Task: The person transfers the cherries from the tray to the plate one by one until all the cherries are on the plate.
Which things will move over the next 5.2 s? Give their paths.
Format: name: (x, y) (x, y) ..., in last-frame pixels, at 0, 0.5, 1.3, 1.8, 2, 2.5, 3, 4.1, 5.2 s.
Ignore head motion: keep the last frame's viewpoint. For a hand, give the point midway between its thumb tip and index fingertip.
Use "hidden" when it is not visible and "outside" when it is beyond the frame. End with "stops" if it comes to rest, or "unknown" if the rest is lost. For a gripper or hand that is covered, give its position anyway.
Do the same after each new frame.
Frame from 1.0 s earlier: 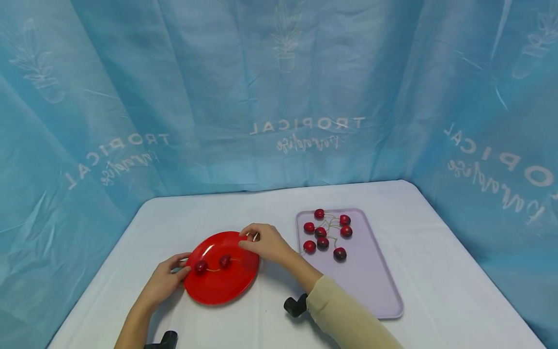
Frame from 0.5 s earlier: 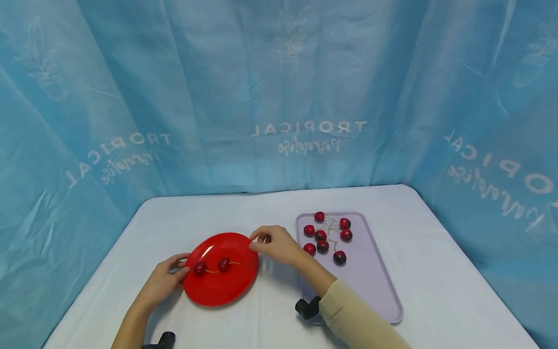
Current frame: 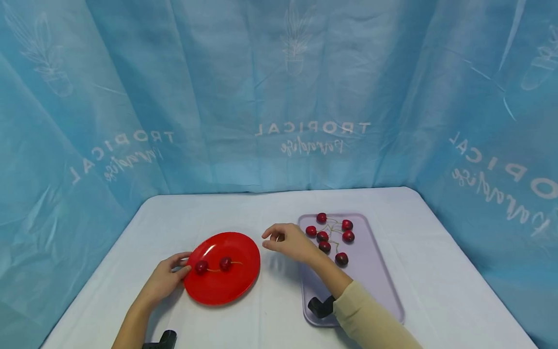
right hand: (264, 242) (279, 238) (297, 232) (308, 228) (311, 229) (318, 226) (321, 225) (329, 224) (329, 228)

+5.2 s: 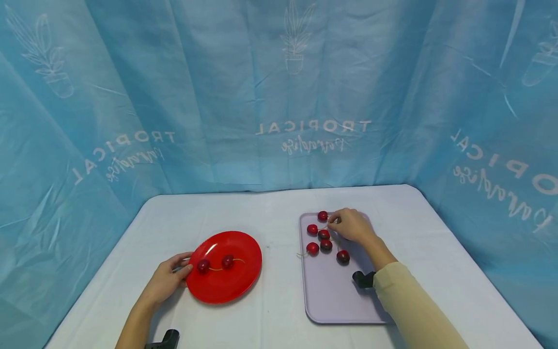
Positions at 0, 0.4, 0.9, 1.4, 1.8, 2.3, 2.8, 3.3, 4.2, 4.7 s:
pair of red cherries: (318, 233) (318, 232) (318, 230) (313, 225) (306, 224) (295, 227) (283, 227) (267, 232) (249, 239) (244, 240)
right hand: (331, 227) (330, 225) (328, 221) (321, 218) (316, 215) (305, 217) (294, 216) (278, 222) (259, 229) (253, 230)

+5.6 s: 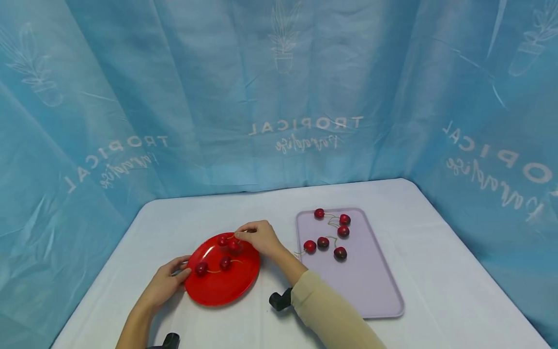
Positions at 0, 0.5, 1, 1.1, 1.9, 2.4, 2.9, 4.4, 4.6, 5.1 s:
pair of red cherries: (229, 243) (224, 245) (216, 250) (214, 252) (210, 260) stops
right hand: (237, 235) (231, 236) (223, 241) (221, 243) (222, 246) (230, 243) (242, 240) (281, 233) (288, 229) (309, 227)

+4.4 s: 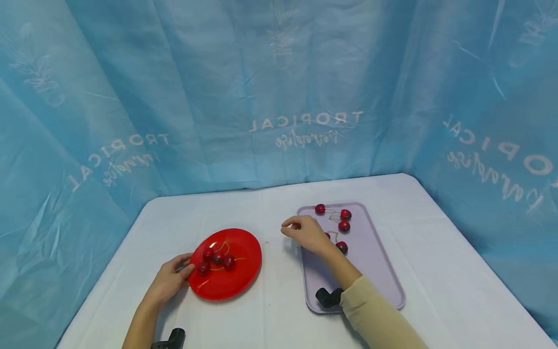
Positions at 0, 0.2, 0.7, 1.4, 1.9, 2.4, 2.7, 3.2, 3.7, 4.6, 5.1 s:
right hand: (283, 228) (290, 225) (310, 222) (320, 224) (329, 224) (334, 227) (337, 231) (338, 237) (336, 238) (332, 236) (331, 236)

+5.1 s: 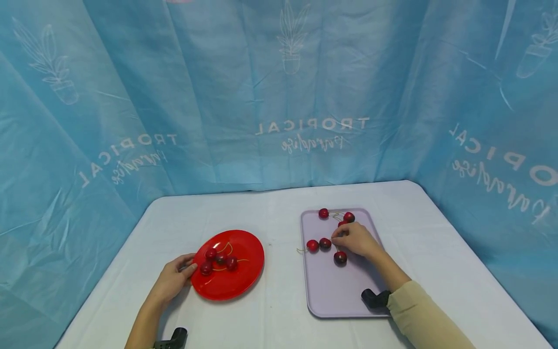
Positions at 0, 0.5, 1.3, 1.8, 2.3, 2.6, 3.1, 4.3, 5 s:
pair of dark red cherries: (332, 251) (329, 255) (324, 245) (319, 237) (311, 235) (308, 234) (303, 233) (282, 236) (260, 244)
right hand: (334, 240) (332, 241) (330, 232) (324, 228) (315, 225) (313, 225) (308, 223) (286, 226) (263, 233)

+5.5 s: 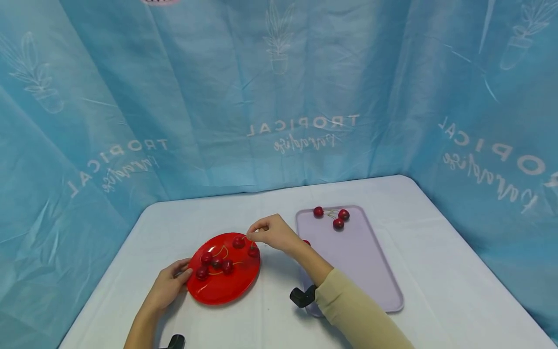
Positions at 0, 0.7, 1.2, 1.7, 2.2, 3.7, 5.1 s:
pair of dark red cherries: (246, 246) (239, 250) (237, 248) (231, 248) (239, 254) stops
right hand: (249, 236) (241, 240) (238, 237) (230, 238) (229, 238) (255, 238) (293, 212)

